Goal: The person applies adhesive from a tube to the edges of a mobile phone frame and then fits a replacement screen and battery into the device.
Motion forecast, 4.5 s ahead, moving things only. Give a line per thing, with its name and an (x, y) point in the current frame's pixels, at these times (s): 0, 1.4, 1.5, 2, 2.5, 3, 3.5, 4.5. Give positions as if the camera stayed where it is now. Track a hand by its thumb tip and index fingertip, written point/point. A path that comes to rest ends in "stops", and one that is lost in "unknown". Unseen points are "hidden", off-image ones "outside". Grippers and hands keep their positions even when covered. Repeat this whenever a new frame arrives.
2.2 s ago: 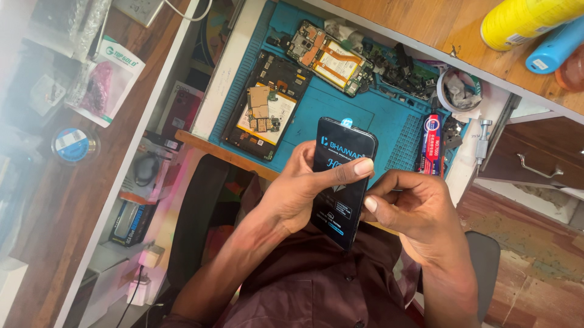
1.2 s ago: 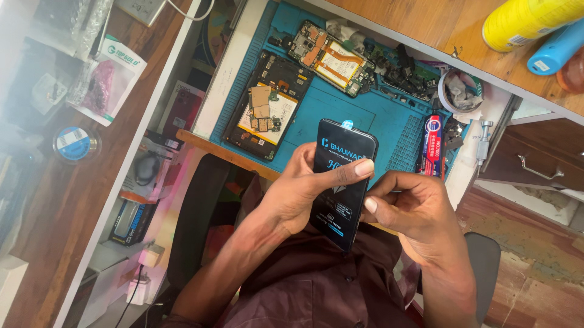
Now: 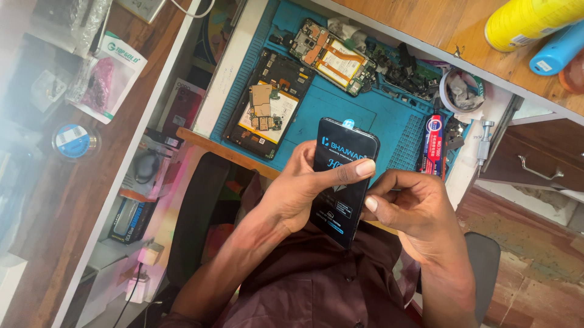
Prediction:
black smartphone with exposed battery: (343, 182) (330, 180) (331, 182) (339, 193) (341, 196) (345, 200) stops
left hand: (366, 170)/(361, 163) (301, 126)/(371, 109) (304, 126)/(379, 113) (339, 144)/(386, 121) (356, 154)/(391, 126) (353, 155)/(396, 127) (367, 158)/(393, 124) (361, 146)/(393, 116)
right hand: (374, 202)/(371, 200) (353, 178)/(369, 156) (355, 171)/(369, 155) (360, 172)/(370, 157) (364, 163)/(374, 159) (362, 170)/(382, 163) (362, 178)/(378, 168) (367, 171)/(377, 163)

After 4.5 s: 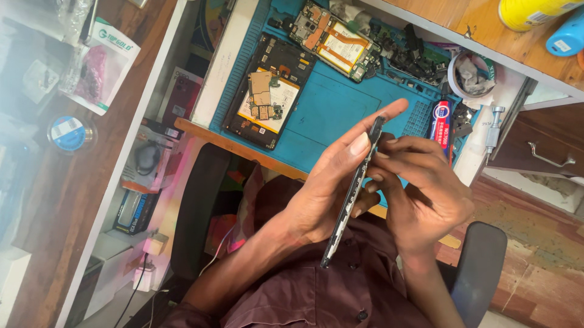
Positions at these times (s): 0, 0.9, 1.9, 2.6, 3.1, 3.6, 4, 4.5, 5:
left hand: (366, 137)/(399, 105) (369, 138)/(390, 99) (350, 132)/(389, 93) (355, 136)/(389, 93) (324, 114)/(395, 92) (355, 135)/(389, 87) (353, 137)/(390, 89) (367, 134)/(392, 88) (348, 126)/(392, 86)
right hand: (372, 163)/(382, 155) (373, 161)/(380, 156) (378, 170)/(372, 162) (376, 177)/(371, 164) (376, 175)/(390, 151) (371, 171)/(382, 154) (373, 170)/(380, 154) (372, 174)/(377, 155) (381, 172)/(380, 154)

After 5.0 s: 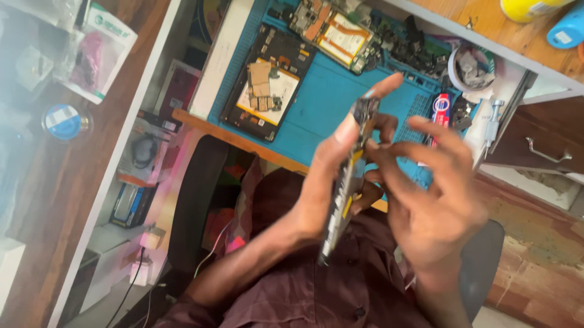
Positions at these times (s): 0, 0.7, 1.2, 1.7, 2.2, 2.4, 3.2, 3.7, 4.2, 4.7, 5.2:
black smartphone with exposed battery: (348, 179) (350, 185) (351, 192) (321, 161) (345, 193) (348, 188) (354, 175) (356, 175) stops
left hand: (349, 119)/(392, 80) (333, 144)/(398, 151) (350, 156)/(396, 154) (263, 116)/(349, 70) (319, 167)/(338, 176) (323, 154)/(342, 165) (376, 155)/(376, 148) (382, 164)/(375, 154) (387, 166)/(377, 156) stops
right hand: (381, 168)/(380, 149) (386, 162)/(423, 92) (373, 163)/(408, 106) (369, 187)/(346, 165) (364, 221)/(351, 210) (362, 220)/(351, 209) (394, 203)/(388, 193) (394, 203)/(390, 193) (396, 205)/(393, 193) stops

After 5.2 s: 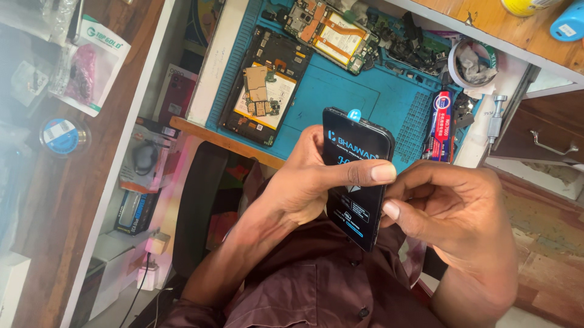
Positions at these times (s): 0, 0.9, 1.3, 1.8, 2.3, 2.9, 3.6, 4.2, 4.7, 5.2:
left hand: (384, 172)/(376, 158) (378, 175)/(367, 160) (382, 178)/(374, 162) (381, 174)/(373, 163) (387, 170)/(374, 162) (392, 168)/(376, 162) stops

